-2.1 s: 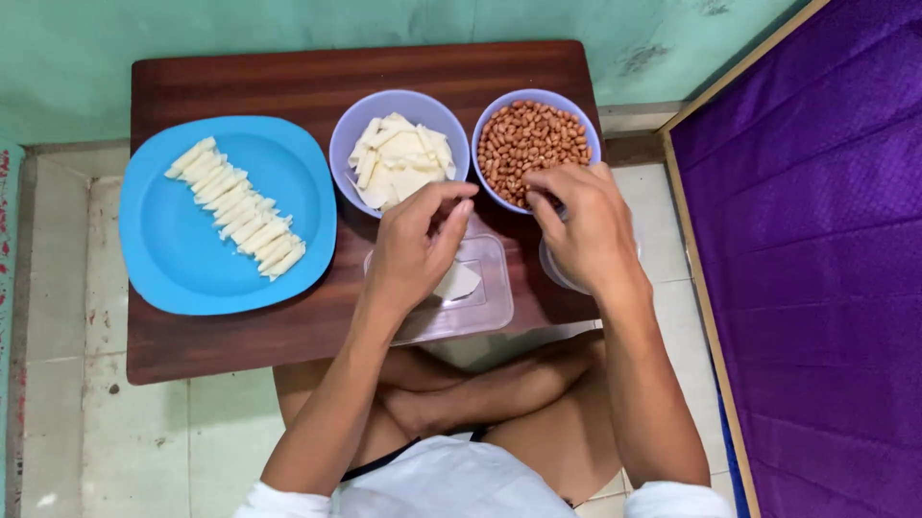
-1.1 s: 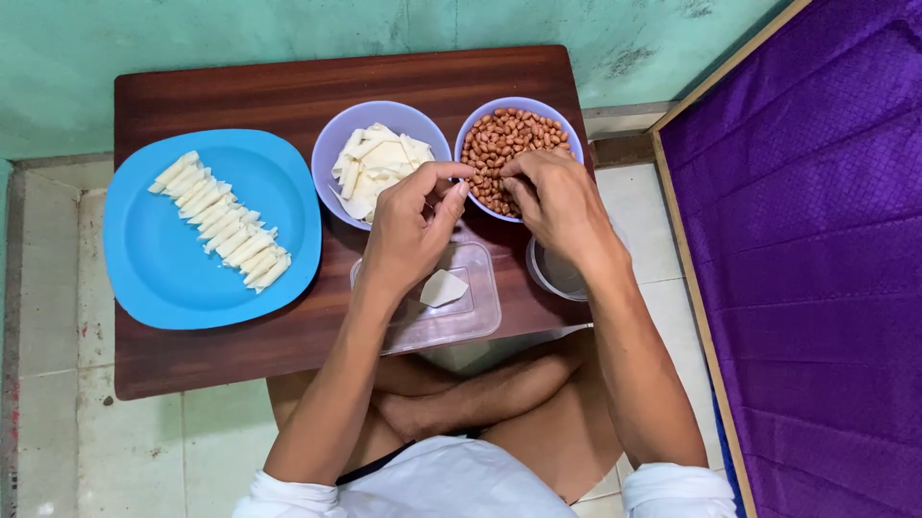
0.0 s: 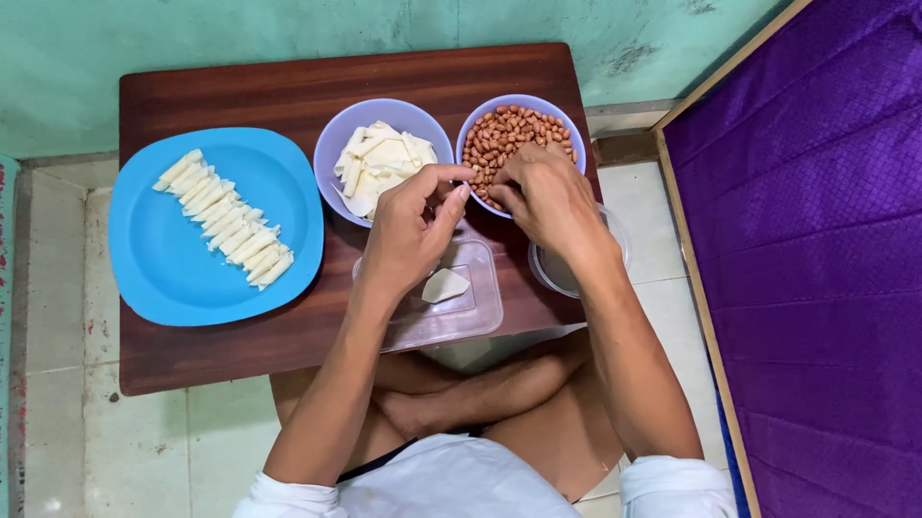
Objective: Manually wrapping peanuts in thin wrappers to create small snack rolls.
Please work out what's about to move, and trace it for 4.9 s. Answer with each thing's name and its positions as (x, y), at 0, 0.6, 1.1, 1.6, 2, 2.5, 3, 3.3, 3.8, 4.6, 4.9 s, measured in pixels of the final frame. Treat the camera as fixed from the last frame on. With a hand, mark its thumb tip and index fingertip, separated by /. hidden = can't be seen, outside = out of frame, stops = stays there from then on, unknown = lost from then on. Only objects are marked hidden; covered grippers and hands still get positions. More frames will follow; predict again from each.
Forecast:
thin white wrapper: (445, 285) (445, 285) (428, 284) (425, 282) (425, 282) (426, 283) (425, 282) (425, 282) (425, 279) (422, 293) (423, 295)
pinch of brown peanuts: hidden (475, 265) (440, 291) (437, 294) hidden hidden hidden hidden hidden hidden hidden
left hand: (460, 188)/(473, 175) (443, 266)/(451, 262) (432, 298)/(436, 296) (432, 297)/(432, 296) (430, 294)/(432, 294) (428, 296)/(432, 289) (432, 294)/(432, 289) (429, 293)/(429, 291) stops
right hand: (502, 190)/(498, 187) (481, 270)/(470, 264) (449, 286)/(442, 284) (439, 300)/(433, 288) (440, 294)/(433, 290) (438, 289)/(434, 288) (440, 290)/(435, 286) (439, 291)/(435, 290) (440, 286)/(438, 285) stops

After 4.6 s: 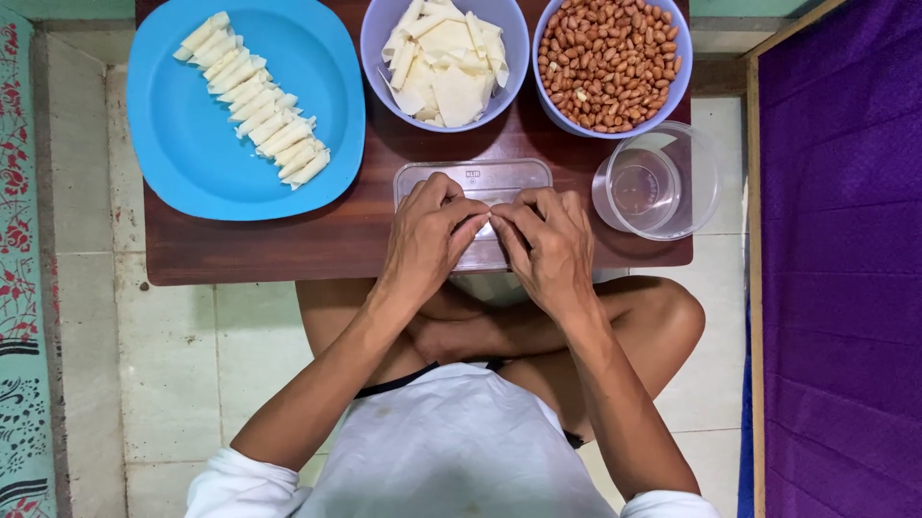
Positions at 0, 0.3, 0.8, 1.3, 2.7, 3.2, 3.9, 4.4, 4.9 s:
thin white wrapper: (487, 222) (487, 225) (486, 212) (483, 214) (473, 220) (480, 232) (462, 207) (586, 206) (596, 212)
left hand: (485, 216)/(484, 217) (486, 217)/(487, 216) (492, 234)/(481, 182) (488, 228)/(484, 216) (479, 231)/(467, 219) (478, 234)/(479, 216) (462, 207)/(455, 187) (580, 212)/(568, 161) (587, 222)/(570, 168)
right hand: (498, 213)/(494, 212) (497, 212)/(498, 212) (499, 219)/(498, 215) (495, 220)/(487, 220) (484, 227)/(472, 225) (489, 228)/(473, 243) (499, 222)/(493, 201) (642, 244)/(661, 219) (611, 224)/(612, 206)

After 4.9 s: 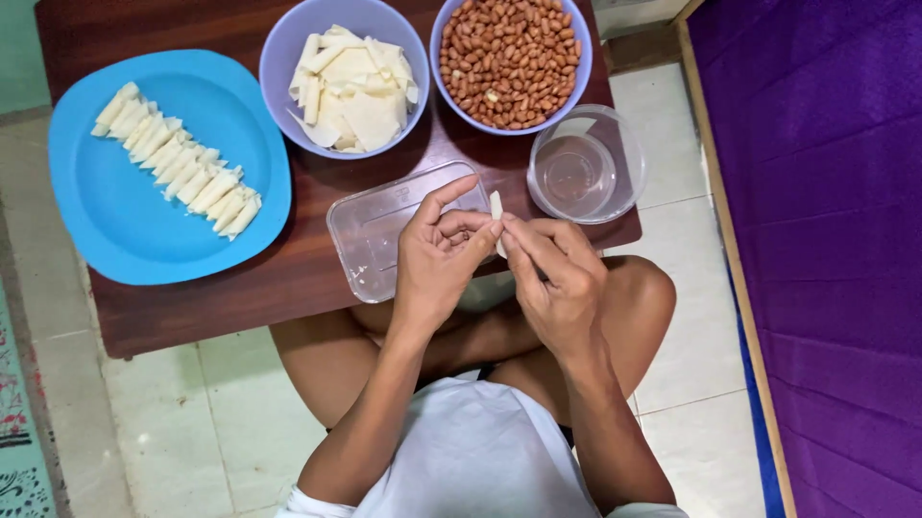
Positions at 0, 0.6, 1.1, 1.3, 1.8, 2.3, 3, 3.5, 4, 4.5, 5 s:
thin white wrapper: (497, 220) (463, 237) (418, 234) (411, 246) (397, 243) (398, 240) (400, 242) (395, 239) (388, 234) (389, 244) (387, 242)
left hand: (497, 230)/(472, 180) (457, 242)/(430, 190) (420, 250)/(387, 204) (407, 272)/(393, 234) (386, 259)/(383, 236) (395, 245)/(381, 209) (390, 253)/(391, 244) (383, 252)/(381, 242) (369, 252)/(370, 242) (383, 268)/(383, 260) (379, 269)/(379, 259)
right hand: (507, 231)/(502, 215) (468, 236)/(465, 229) (422, 250)/(410, 247) (407, 266)/(399, 258) (396, 253)/(392, 248) (400, 242)/(398, 241) (411, 239)/(409, 238) (392, 251)/(392, 233) (397, 248)/(394, 223) (396, 258)/(393, 251) (397, 256)/(396, 246)

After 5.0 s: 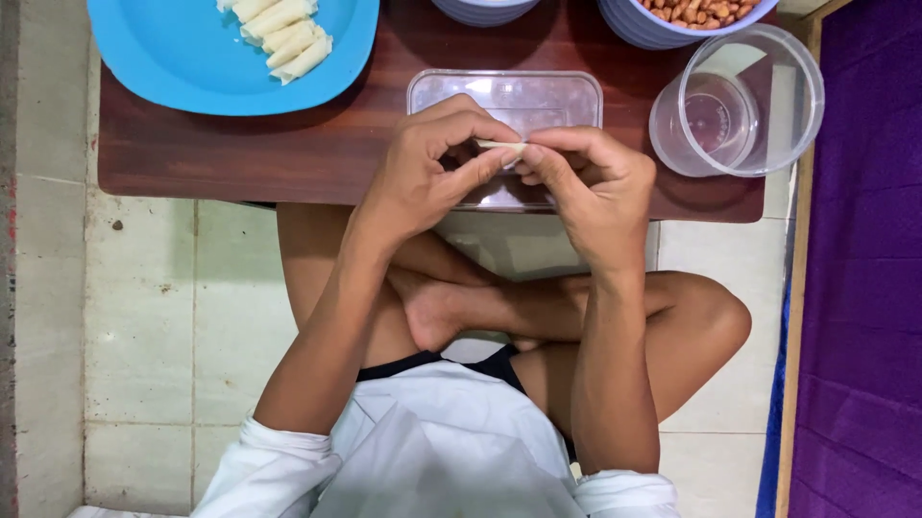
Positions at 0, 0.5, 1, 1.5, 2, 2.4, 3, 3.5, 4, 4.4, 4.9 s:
thin white wrapper: (504, 147) (502, 148) (369, 97) (266, 13) (278, 15) (284, 22) (290, 43) stops
left hand: (509, 161)/(515, 145) (501, 150)/(510, 137) (337, 94)/(344, 83) (224, 6)/(239, 12) (243, 7)/(253, 13) (251, 11)/(250, 18) (310, 50)/(306, 43) (464, 198)/(466, 187) (491, 186)/(493, 140) (519, 170)/(466, 32) outside
right hand: (529, 155)/(531, 142) (521, 150)/(526, 137) (373, 88)/(369, 77) (283, 9)/(266, 0) (283, 15)/(267, 9) (278, 14)/(265, 8) (373, 43)/(357, 30) (500, 197)/(501, 179) (521, 175)/(520, 142) (513, 173)/(500, 141) (491, 105)/(446, 123)

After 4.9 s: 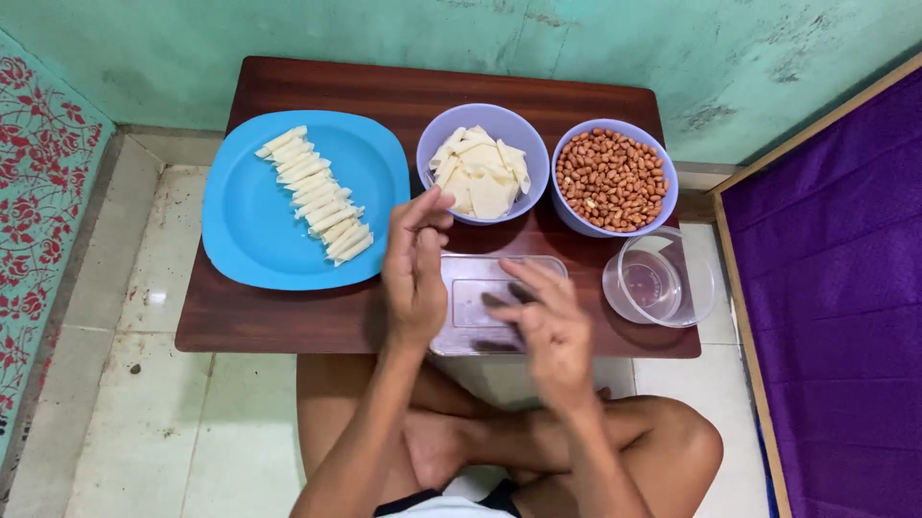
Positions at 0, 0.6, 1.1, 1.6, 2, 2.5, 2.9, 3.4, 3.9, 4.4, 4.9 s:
thin white wrapper: hidden hidden hidden hidden (496, 159) (492, 267) (510, 281) (521, 271) (521, 281) stops
left hand: (431, 231)/(438, 185) (455, 239)/(476, 223) (449, 239)/(474, 226) (426, 225)/(440, 195) (425, 226)/(441, 197) (484, 267)/(474, 216) (512, 292)/(512, 248) (512, 271)/(522, 275) (512, 295)/(506, 235) (509, 285)/(511, 263) (506, 286)/(512, 265)
right hand: (523, 312)/(486, 315) (548, 300)/(557, 235) (563, 316)/(543, 317) (519, 186)/(506, 171) (504, 162)/(496, 156) (514, 272)/(513, 263) (525, 284)/(520, 276) (549, 282)/(531, 277) (536, 287)/(552, 257) (528, 285)/(524, 274) (539, 284)/(530, 285)

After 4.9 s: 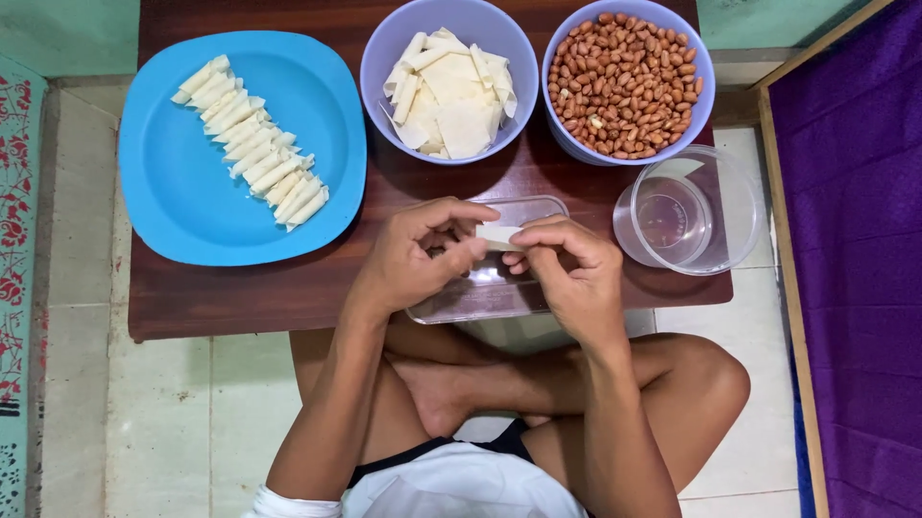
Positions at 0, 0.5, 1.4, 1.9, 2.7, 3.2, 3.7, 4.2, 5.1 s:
thin white wrapper: (498, 236) (499, 241) (488, 250) (487, 254) (489, 256) (487, 261) (493, 253) stops
left hand: (484, 246)/(491, 219) (490, 243)/(495, 229) (489, 256)/(488, 226) (482, 240)/(484, 230) (485, 243)/(493, 240) (487, 256)/(484, 253) (487, 256)/(493, 248) (483, 248)/(480, 244) (476, 236)/(488, 228)
right hand: (526, 239)/(515, 241) (521, 244)/(515, 229) (508, 245)/(506, 234) (502, 242)/(503, 236) (505, 245)/(507, 234) (504, 249)/(502, 239) (516, 240)/(512, 233) (511, 244)/(515, 239) (501, 240)/(501, 234)

